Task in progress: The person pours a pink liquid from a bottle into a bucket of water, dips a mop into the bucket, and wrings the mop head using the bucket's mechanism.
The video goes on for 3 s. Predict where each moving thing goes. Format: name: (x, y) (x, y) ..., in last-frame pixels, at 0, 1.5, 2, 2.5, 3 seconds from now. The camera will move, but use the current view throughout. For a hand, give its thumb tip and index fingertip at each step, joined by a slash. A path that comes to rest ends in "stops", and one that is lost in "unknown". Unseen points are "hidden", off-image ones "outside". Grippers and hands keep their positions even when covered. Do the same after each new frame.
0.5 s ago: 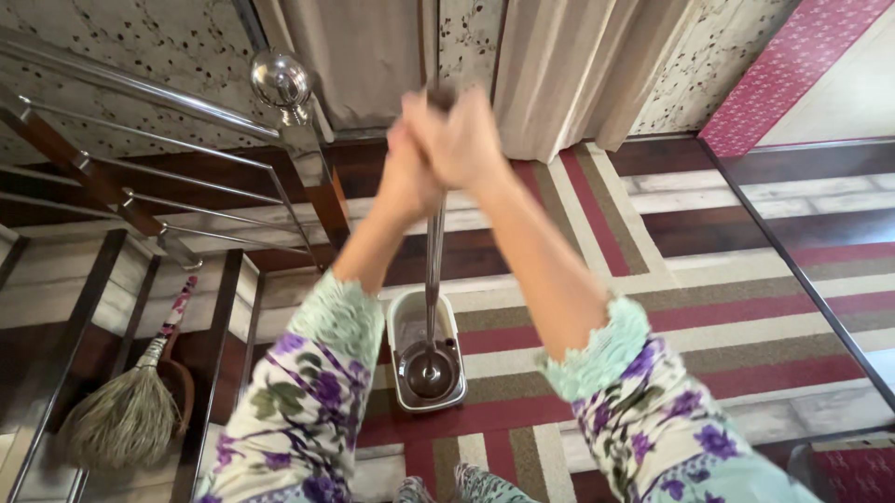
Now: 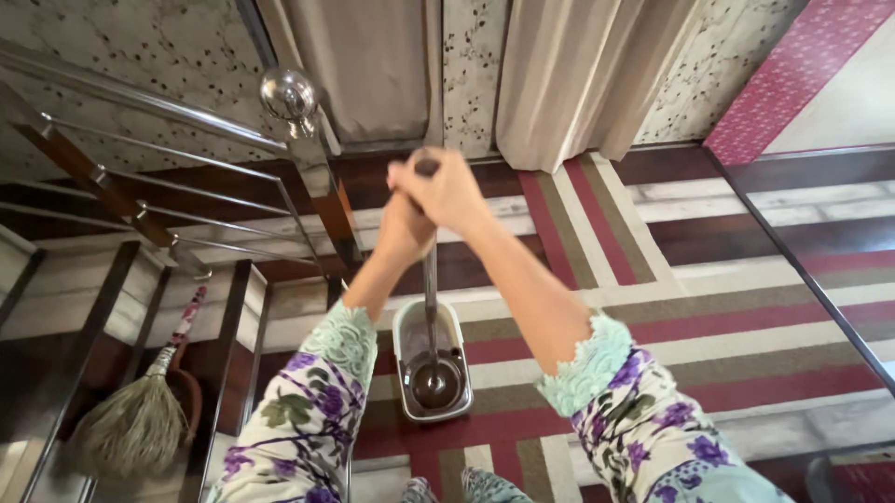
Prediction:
spin mop with steel handle: (431, 291) (435, 320) (433, 321) (436, 274) (440, 334)
left hand: (443, 212)/(432, 190) (452, 257)/(450, 251) (448, 251)/(445, 244) (458, 178)/(453, 176) (455, 277)/(455, 269)
right hand: (393, 172)/(405, 185) (411, 218)/(427, 225) (409, 202)/(425, 211) (401, 112)/(420, 121) (419, 239)/(431, 240)

